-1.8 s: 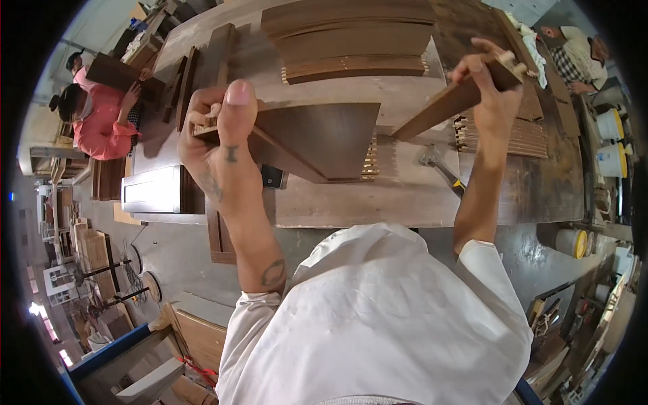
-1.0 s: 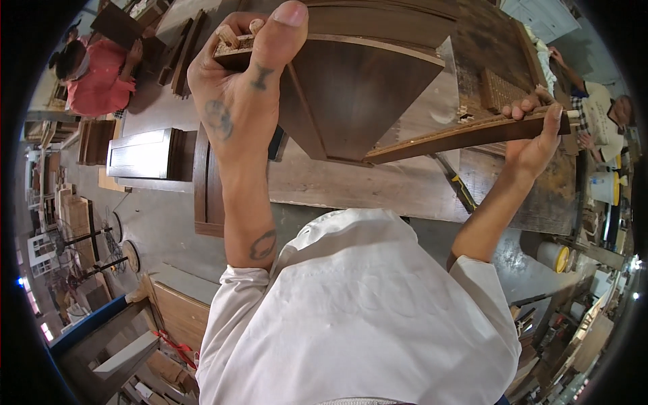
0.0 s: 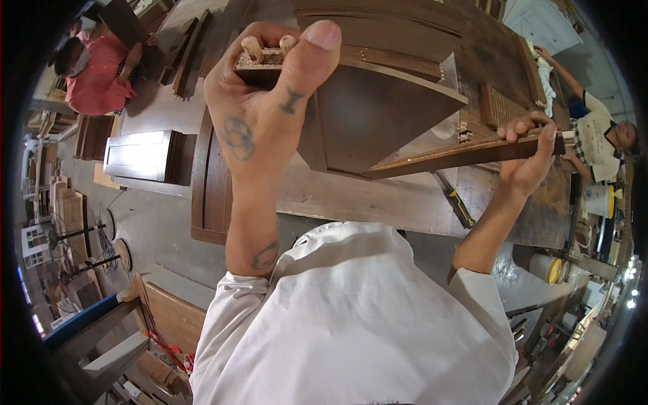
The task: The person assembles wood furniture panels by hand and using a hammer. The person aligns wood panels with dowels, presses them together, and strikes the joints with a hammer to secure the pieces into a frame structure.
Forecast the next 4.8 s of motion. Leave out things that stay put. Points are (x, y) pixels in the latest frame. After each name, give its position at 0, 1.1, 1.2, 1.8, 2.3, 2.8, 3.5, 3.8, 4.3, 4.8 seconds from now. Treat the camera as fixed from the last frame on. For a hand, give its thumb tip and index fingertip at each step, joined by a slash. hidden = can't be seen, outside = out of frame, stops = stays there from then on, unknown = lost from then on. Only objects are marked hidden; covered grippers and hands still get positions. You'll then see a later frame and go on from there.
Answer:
brown wooden door panel assembly: (362, 113) (360, 119) (365, 117) (366, 107) (366, 112) (363, 119) (368, 131) (367, 131) (358, 178) (411, 130)
long wooden stile with dowels: (461, 157) (428, 149) (434, 148) (426, 128) (438, 145) (420, 150) (445, 144) (427, 144) (412, 213) (449, 144)
left hand: (326, 38)/(299, 50) (323, 30)/(294, 53) (329, 26)/(299, 51) outside/(324, 18) outside/(316, 21) (330, 30)/(294, 18) (441, 170)/(366, 74) (457, 187)/(356, 66) (444, 219)/(331, 107) (471, 171)/(389, 56)
right hand: (550, 129)/(533, 114) (443, 124)/(449, 93) (444, 122)/(446, 98) (493, 15)/(464, 32) (517, 71)/(483, 65) (480, 76)/(464, 76) (401, 131)/(432, 89) (385, 158)/(431, 112) (428, 158)/(439, 146) (436, 178)/(440, 171)

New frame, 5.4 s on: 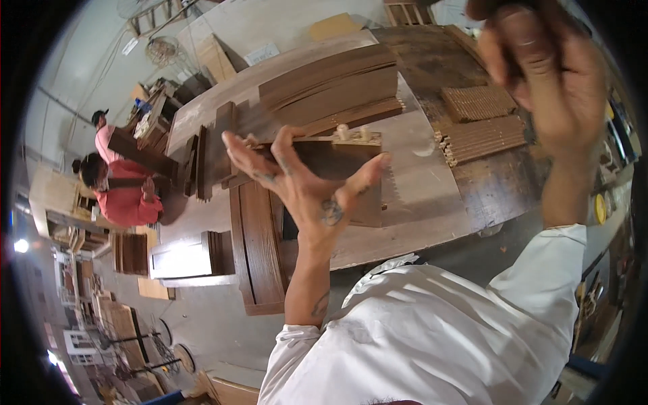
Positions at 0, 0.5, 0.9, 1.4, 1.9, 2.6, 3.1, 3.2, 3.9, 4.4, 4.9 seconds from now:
brown wooden door panel assembly: (326, 164) (320, 168) (324, 169) (322, 175) (323, 195) (330, 189) (334, 209) (346, 221) (354, 249) (362, 237) (336, 196)
long wooden stile with dowels: (362, 162) (355, 168) (358, 172) (352, 178) (360, 205) (364, 198) (364, 215) (371, 215) (388, 232) (405, 216) (377, 184)
hammer with yellow-black handle: (496, 10) (422, 15) (365, 108) (201, 220) (181, 266) (92, 296) (382, 158) (391, 155) (419, 196) stops
left hand: (382, 168)/(300, 132) (386, 171)/(294, 132) (384, 171)/(296, 136) (381, 176)/(283, 138) (309, 172)/(292, 148) (313, 170)/(291, 158) (323, 202)/(303, 180) (334, 223)/(314, 203) (340, 277)/(333, 257) (340, 245)/(319, 223) (314, 184)/(297, 172)
right hand: (502, 5)/(473, 7) (424, 58)/(419, 52) (405, 98)/(406, 82) (375, 123)/(369, 105) (355, 94)/(345, 88) (267, 99)/(255, 93) (387, 140)/(401, 144) (401, 153)/(409, 154) (320, 140)/(301, 106) (279, 93)/(255, 67) (352, 173)/(358, 150)

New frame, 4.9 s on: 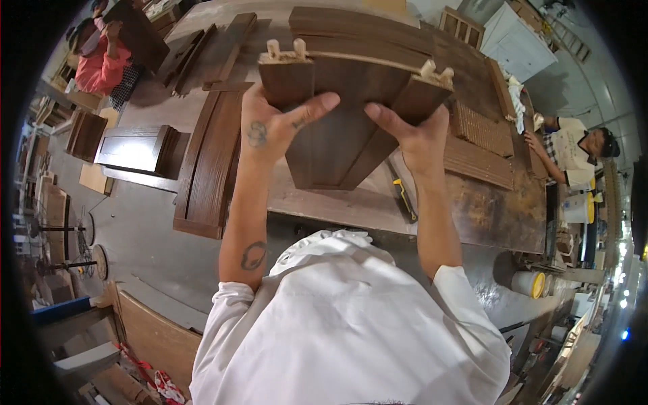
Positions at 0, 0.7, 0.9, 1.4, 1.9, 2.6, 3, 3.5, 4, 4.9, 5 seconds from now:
brown wooden door panel assembly: (342, 124) (337, 141) (328, 132) (342, 175) (370, 146) (279, 206) (321, 229) (321, 211) (326, 207) (320, 149) (313, 156)
long wooden stile with dowels: (390, 134) (384, 138) (370, 129) (381, 154) (414, 142) (334, 212) (377, 226) (378, 207) (380, 205) (375, 157) (367, 160)
short wooden rail: hidden hidden hidden hidden hidden (344, 119) (344, 119) (336, 120) (334, 120) outside outside
left hand: (328, 100)/(314, 81) (324, 123)/(313, 103) (320, 74)/(305, 65) (269, 36)/(274, 41) (357, 36)/(326, 24) (250, 223)/(236, 162) (225, 245)/(255, 222) (231, 228)/(253, 204) (231, 225)/(249, 195) (299, 130)/(263, 99) (297, 132)/(266, 102)
right hand: (373, 109)/(386, 94) (363, 188)/(358, 168) (360, 191)/(355, 174) (403, 189)/(380, 175) (385, 177)/(376, 162) (332, 211)/(330, 193) (355, 198)/(352, 183) (357, 128)/(357, 124) (352, 129)/(359, 123) unknown

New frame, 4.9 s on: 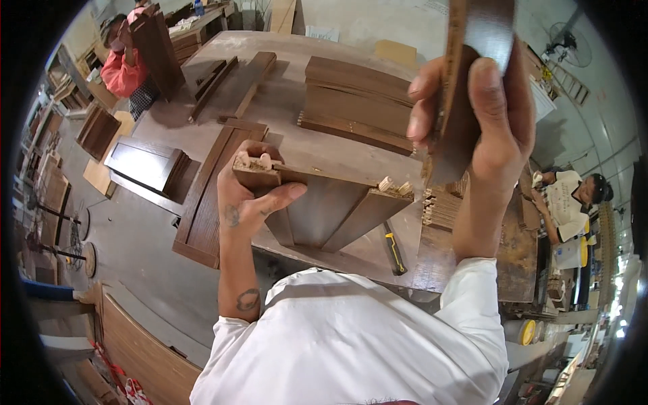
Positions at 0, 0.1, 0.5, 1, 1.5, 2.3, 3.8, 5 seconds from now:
brown wooden door panel assembly: (319, 208) (313, 213) (322, 203) (304, 204) (312, 201) (315, 188) (329, 176) (315, 179)
long wooden stile with dowels: (364, 218) (358, 220) (352, 221) (330, 219) (310, 218) (325, 203) (366, 196) (352, 194)
hammer with yellow-black handle: (391, 241) (391, 241) (391, 241) (391, 241) (391, 241) (391, 241) hidden outside
short wooden rail: (468, 86) (431, 83) (382, 79) (269, 127) (291, 137) (300, 116) (347, 117) (321, 119)
left hand: (304, 190)/(276, 157) (302, 192)/(278, 160) (306, 188)/(289, 154) (312, 186)/(302, 142) (316, 189)/(303, 149) (320, 166)/(314, 138) (323, 152)/(310, 150) (329, 149)/(321, 134)
right hand: (521, 63)/(462, 24) (467, 46)/(416, 19) (353, 86)/(356, 19) (305, 153)/(270, 91) (323, 167)/(314, 119) (444, 46)/(415, 50) unknown

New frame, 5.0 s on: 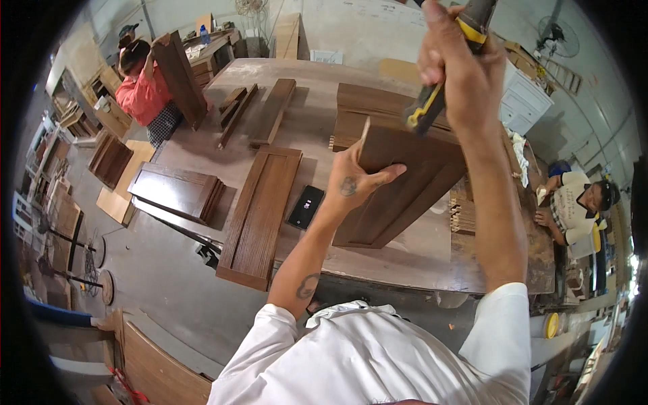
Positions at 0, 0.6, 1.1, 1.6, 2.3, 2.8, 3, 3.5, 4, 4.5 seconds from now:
brown wooden door panel assembly: (390, 194) (389, 194) (384, 200) (390, 180) (456, 154) (443, 188) (440, 191) (376, 194) (278, 222) (271, 210)
long wooden stile with dowels: (422, 206) (425, 201) (423, 207) (425, 195) (464, 168) (421, 183) (410, 191) (347, 189) (254, 220) (250, 206)
hammer with yellow-black handle: (461, 46) (459, 78) (440, 115) (473, 207) (430, 240) stops
short wooden rail: (410, 145) (403, 136) (386, 135) (400, 96) (461, 28) (463, 84) (480, 72) (401, 74) (288, 142) (286, 149)
left hand: (403, 169)/(392, 156) (401, 173)/(389, 159) (397, 181)/(386, 173) (374, 223)/(370, 224) (475, 242)/(471, 233) (390, 248)/(395, 253) (353, 250)/(369, 256) (304, 288)/(311, 269) (233, 282)/(239, 276) (247, 248)/(234, 238)
right hand: outside/(469, 16) outside/(445, 23) (429, 17)/(424, 35) (466, 204)/(471, 210) (432, 256)/(452, 225) (465, 257)/(456, 241) (469, 227)/(466, 218) (403, 190)/(397, 180) (291, 212)/(294, 209) (272, 252)/(300, 236)

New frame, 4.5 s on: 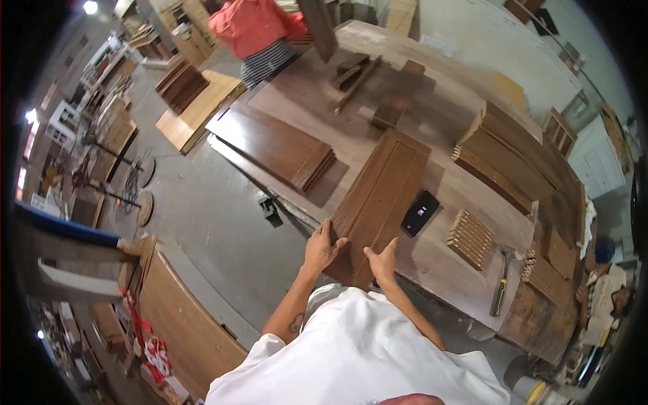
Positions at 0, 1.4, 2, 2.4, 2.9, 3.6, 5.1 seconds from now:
bunch of short wooden rails: (471, 239) (471, 239) (481, 253) (477, 254) stops
long wooden stile with dowels: hidden (492, 190) (492, 190) (492, 190) (494, 191) (561, 257) (523, 247)
left hand: (344, 238)/(330, 223) (462, 214)/(453, 206) (466, 231)/(456, 221) (456, 230)/(448, 223) (473, 159)/(458, 152) (480, 250)/(480, 237) unknown
right hand: (366, 248)/(397, 239) (481, 245)/(479, 240) (507, 237)/(501, 230) (507, 250)/(499, 245) (528, 215)/(526, 218) (606, 259)/(595, 234) (590, 212)/(569, 199)

